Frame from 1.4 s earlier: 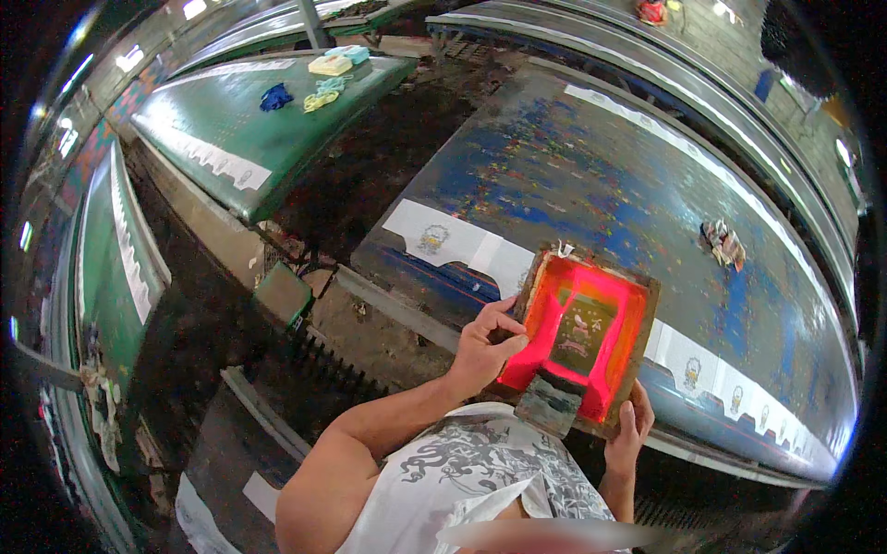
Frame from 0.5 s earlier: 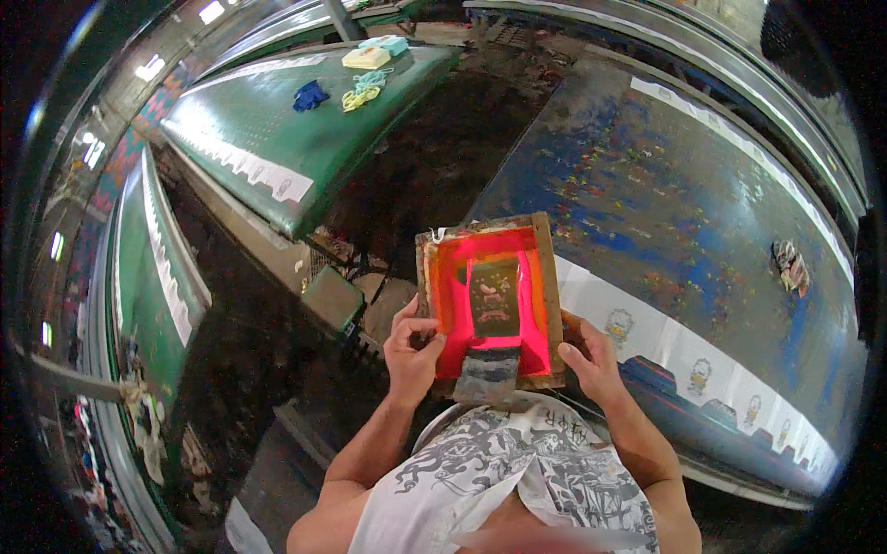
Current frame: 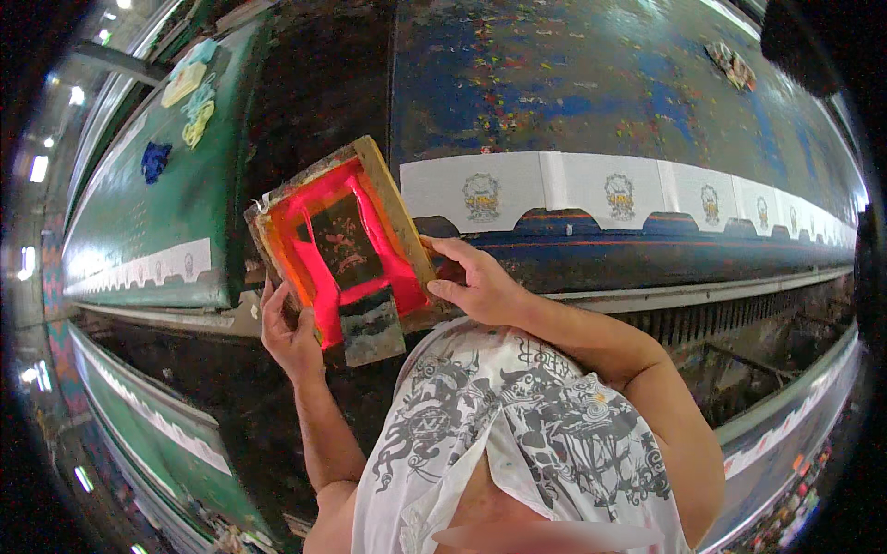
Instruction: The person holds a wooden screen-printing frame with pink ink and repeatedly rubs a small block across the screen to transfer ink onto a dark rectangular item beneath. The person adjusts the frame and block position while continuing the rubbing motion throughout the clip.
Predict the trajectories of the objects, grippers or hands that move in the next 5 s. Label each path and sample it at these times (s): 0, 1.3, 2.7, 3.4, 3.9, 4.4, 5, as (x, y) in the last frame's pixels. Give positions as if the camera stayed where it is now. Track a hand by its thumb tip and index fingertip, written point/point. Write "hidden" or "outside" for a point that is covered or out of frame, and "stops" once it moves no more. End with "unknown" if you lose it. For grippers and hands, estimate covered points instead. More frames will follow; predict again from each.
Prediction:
wooden screen-printing frame with pink ink: (346, 249) (474, 207) (481, 207) (480, 205) (478, 200) (584, 194) (610, 201)
small dark squeegee block: (371, 328) (478, 273) (478, 154) (478, 271) (477, 270) (590, 263) (626, 263)
left hand: (307, 309)/(288, 281) (425, 235)/(424, 230) (432, 242)/(436, 235) (428, 231)/(427, 223) (417, 233)/(421, 217) (525, 225)/(535, 216) (544, 228)/(544, 220)
right hand: (426, 285)/(419, 238) (496, 316)/(485, 280) (501, 163)/(473, 146) (491, 299)/(469, 273) (533, 287)/(540, 253) (635, 281)/(640, 252) (642, 294)/(648, 273)

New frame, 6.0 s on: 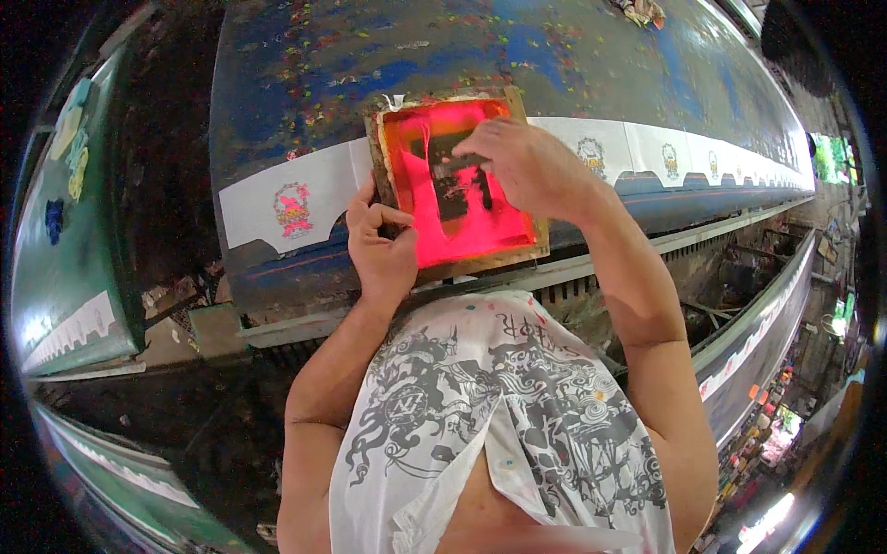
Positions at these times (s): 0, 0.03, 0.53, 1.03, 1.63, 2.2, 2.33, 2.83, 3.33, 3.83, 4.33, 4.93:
wooden screen-printing frame with pink ink: (457, 183) (457, 177) (448, 178) (452, 175) (565, 157) (584, 161) (583, 162) (571, 162) (579, 168) (577, 164) (587, 161) (661, 162)
small dark squeegee block: (459, 150) (457, 140) (454, 176) (466, 250) (574, 229) (606, 225) (601, 226) (606, 225) (592, 114) (600, 209) (597, 229) (668, 214)
left hand: (407, 223)/(405, 216) (407, 223)/(407, 216) (401, 216)/(396, 192) (393, 222)/(392, 191) (504, 198)/(513, 187) (520, 196)/(524, 186) (523, 198)/(527, 189) (530, 203)/(532, 199) (537, 200)/(543, 198) (538, 196)/(538, 180) (525, 195)/(532, 174) (621, 185)/(628, 178)
right hand: (492, 172)/(464, 154) (489, 160)/(461, 142) (478, 193)/(451, 173) (486, 282)/(468, 256) (615, 238)/(619, 214) (621, 251)/(629, 229) (612, 257)/(611, 234) (625, 237)/(608, 216) (609, 124)/(589, 109) (614, 224)/(598, 208) (632, 232)/(639, 206) (693, 222)/(694, 204)

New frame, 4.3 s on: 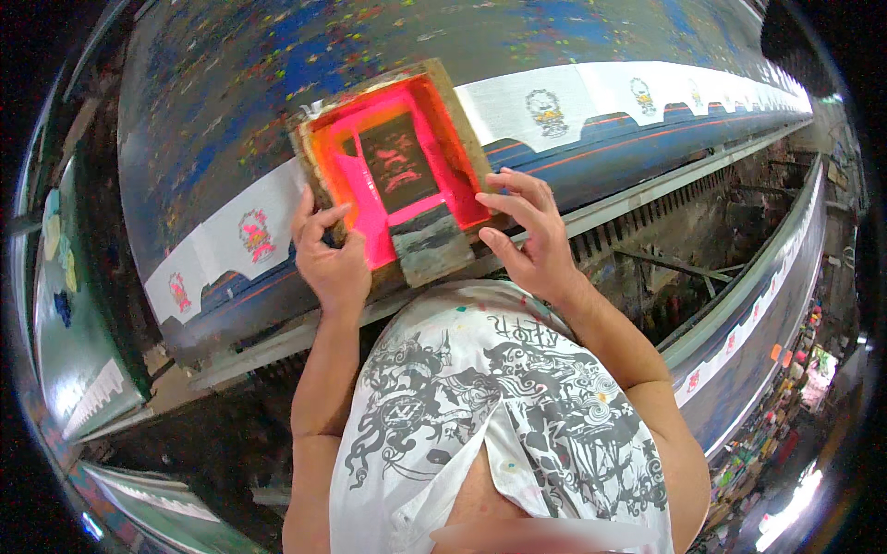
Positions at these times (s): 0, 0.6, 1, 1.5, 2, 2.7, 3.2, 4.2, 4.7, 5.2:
wooden screen-printing frame with pink ink: (396, 169) (536, 122) (540, 121) (531, 126) (532, 126) (530, 126) (536, 123) (540, 118) (540, 128) (552, 115)
small dark squeegee block: (431, 247) (564, 190) (566, 193) (573, 184) (567, 162) (551, 145) (561, 183) (572, 182) (568, 186) (580, 187)
left hand: (348, 229)/(343, 207) (481, 173)/(484, 162) (481, 175)/(481, 169) (490, 176)/(489, 173) (495, 175)/(496, 173) (495, 168)/(496, 166) (495, 164)/(495, 159) (508, 161)/(497, 132) (494, 168)/(496, 141) (502, 165)/(508, 156)
right hand: (480, 238)/(478, 203) (612, 190)/(609, 164) (608, 207)/(608, 183) (591, 212)/(570, 185) (596, 162)/(571, 152) (575, 160)/(548, 143) (580, 210)/(558, 186) (587, 212)/(568, 183) (605, 189)/(608, 162) (620, 188)/(623, 166)

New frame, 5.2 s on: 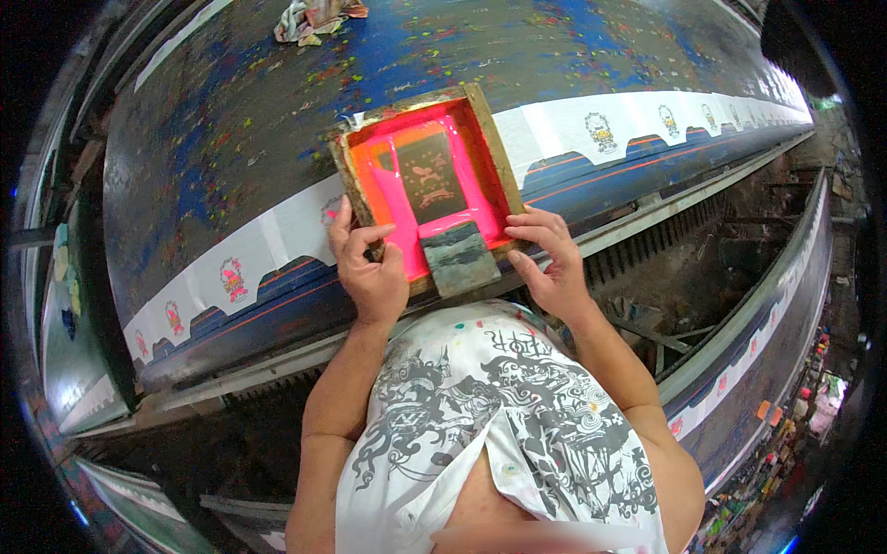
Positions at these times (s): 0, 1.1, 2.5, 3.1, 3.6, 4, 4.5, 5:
wooden screen-printing frame with pink ink: (428, 187) (415, 191) (418, 192) (500, 153) (543, 145) (530, 154) (538, 153) (539, 154)
small dark squeegee block: (460, 259) (448, 235) (451, 256) (531, 223) (569, 209) (578, 200) (568, 159) (537, 118)
left hand: (384, 240)/(387, 232) (375, 243)/(369, 239) (381, 244)/(370, 213) (452, 206)/(457, 194) (489, 201)/(487, 185) (495, 200)/(494, 191) (502, 196)/(503, 194) (500, 191)/(499, 183)
right hand: (510, 256)/(509, 232) (473, 230)/(441, 220) (495, 257)/(491, 224) (583, 220)/(580, 195) (620, 208)/(620, 187) (593, 225)/(576, 205) (589, 160)/(565, 147) (559, 127)/(533, 110)

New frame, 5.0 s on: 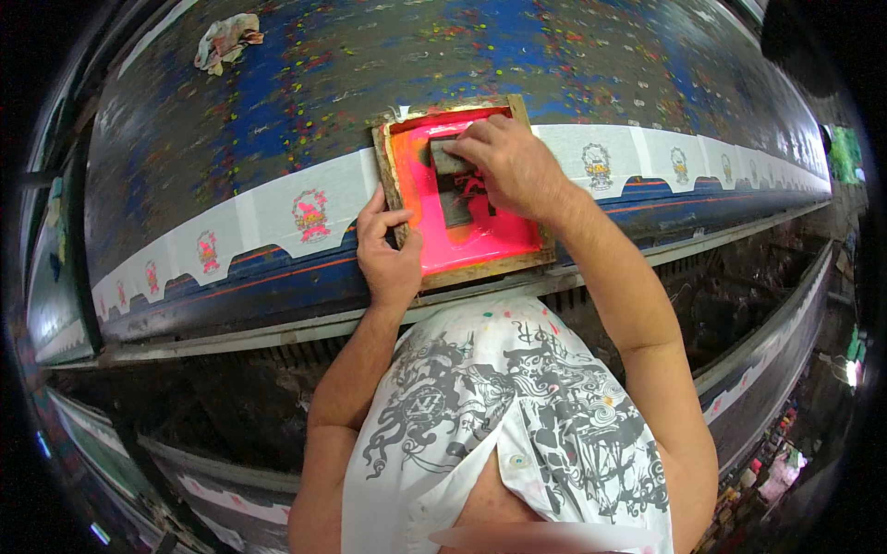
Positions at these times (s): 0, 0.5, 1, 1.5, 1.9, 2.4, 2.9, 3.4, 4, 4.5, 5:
wooden screen-printing frame with pink ink: (463, 191) (461, 189) (466, 189) (464, 191) (497, 179) (583, 172) (581, 173) (567, 171) (575, 174) stops
small dark squeegee block: (459, 155) (477, 251) (458, 162) (480, 258) (511, 255) (590, 234) (602, 232) (608, 233) (591, 169) (602, 173) (598, 202)
left hand: (411, 225)/(408, 218) (404, 217)/(397, 197) (410, 215)/(401, 185) (417, 227)/(414, 197) (443, 221)/(445, 209) (524, 202)/(527, 189) (516, 202)/(519, 194) (522, 199)/(524, 192) (524, 186)/(511, 154) (522, 188)/(508, 154) (535, 197)/(526, 167)
right hand: (484, 167)/(454, 146) (503, 258)/(475, 241) (491, 178)/(456, 155) (499, 286)/(474, 260) (564, 256)/(571, 231) (637, 245)/(641, 223) (614, 267)/(619, 243) (618, 239)/(605, 226) (606, 183)/(590, 163) (616, 178)/(597, 169) (608, 219)/(595, 199)

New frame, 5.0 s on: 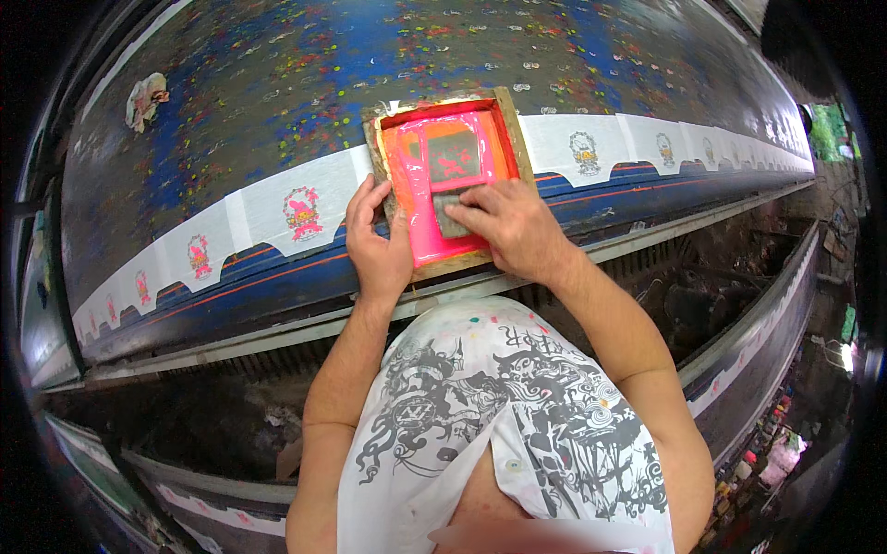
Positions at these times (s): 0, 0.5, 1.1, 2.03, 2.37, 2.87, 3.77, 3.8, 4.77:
wooden screen-printing frame with pink ink: (452, 183) (454, 177) (575, 161) (566, 166) (566, 163) (569, 165) (604, 156) (607, 155) (642, 154)
small dark squeegee block: (462, 212) (475, 250) (588, 221) (601, 213) (584, 138) (587, 160) (615, 217) (620, 216) (673, 196)
left hand: (402, 212)/(386, 183) (400, 224)/(396, 198) (520, 195)/(523, 174) (526, 203)/(531, 194) (525, 198)/(531, 193) (531, 200)/(541, 192) (562, 187)/(569, 183) (570, 185)/(576, 182) (617, 179)/(622, 173)
right hand: (478, 229)/(456, 209) (510, 268)/(510, 236) (625, 227)/(631, 207) (611, 230)/(600, 212) (593, 151)/(581, 131) (594, 170)/(580, 154) (646, 214)/(649, 196) (649, 214)/(652, 195) (677, 212)/(669, 197)

